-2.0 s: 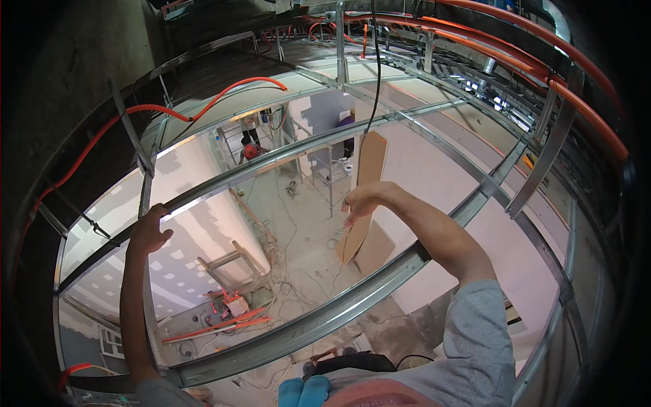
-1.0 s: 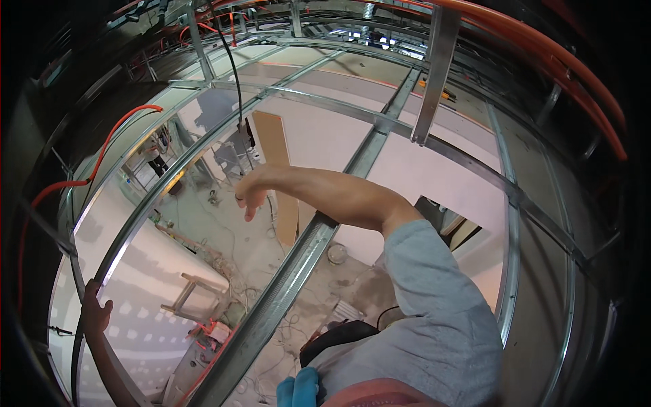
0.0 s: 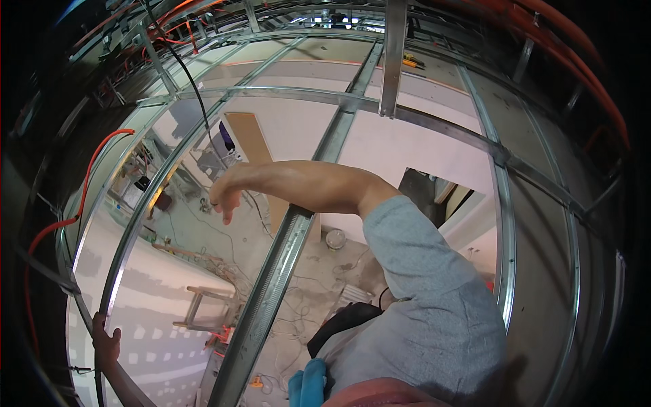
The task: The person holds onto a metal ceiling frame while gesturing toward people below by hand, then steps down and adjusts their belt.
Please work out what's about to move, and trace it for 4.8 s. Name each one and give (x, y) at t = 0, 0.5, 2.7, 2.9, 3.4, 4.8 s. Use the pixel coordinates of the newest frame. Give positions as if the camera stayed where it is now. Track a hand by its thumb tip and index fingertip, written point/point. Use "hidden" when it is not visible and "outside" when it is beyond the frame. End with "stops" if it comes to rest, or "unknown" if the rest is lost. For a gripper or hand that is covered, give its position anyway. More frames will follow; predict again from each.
left hand: (116, 334)/(102, 315) (117, 335)/(101, 317) (105, 329)/(91, 313) (108, 329)/(94, 313) (109, 326)/(97, 310) outside

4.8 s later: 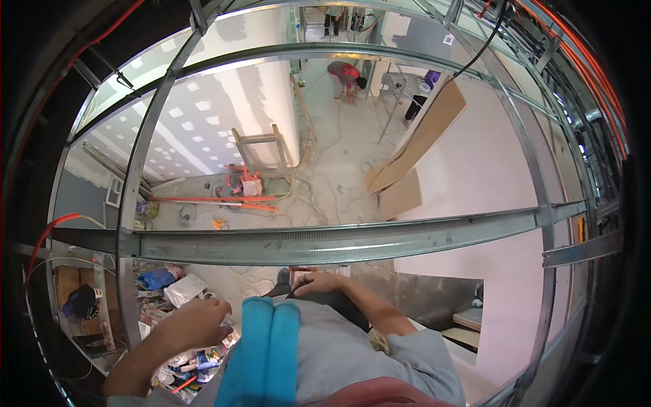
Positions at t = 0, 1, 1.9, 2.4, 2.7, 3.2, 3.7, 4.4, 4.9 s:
left hand: (234, 333)/(227, 314) (265, 305)/(260, 299) (304, 276)/(306, 271) (297, 282)/(301, 277) (291, 288)/(296, 282) (290, 296)/(297, 291) (283, 299)/(290, 288) (279, 298)/(284, 286) (277, 288)/(280, 276)
right hand: (299, 295)/(296, 292) (313, 303)/(310, 296) (325, 295)/(321, 287) (346, 299)/(342, 290) (360, 313)/(355, 298) (369, 356)/(359, 346) (382, 374)/(375, 366) (325, 309)/(321, 302) (329, 310)/(326, 303)

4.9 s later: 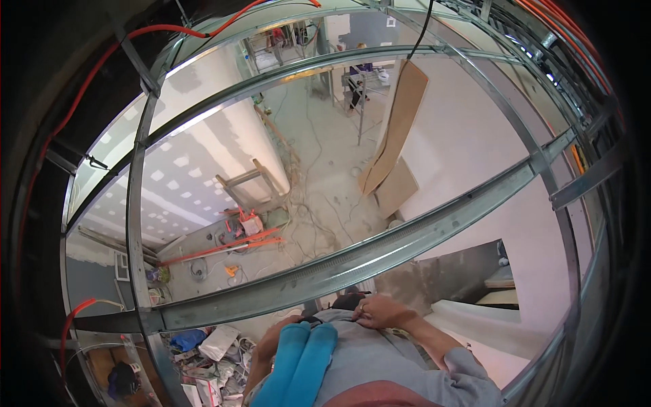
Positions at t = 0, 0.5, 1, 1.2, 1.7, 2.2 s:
left hand: (307, 318)/(306, 306) (304, 320)/(301, 308) (289, 328)/(281, 309) (276, 336)/(269, 315) (232, 382)/(205, 365) (228, 301)/(196, 271)
right hand: (363, 323)/(358, 317) (363, 316)/(359, 309) (450, 341)/(440, 320) (472, 254)/(476, 236) (422, 200)/(427, 203) (423, 196)/(430, 204)

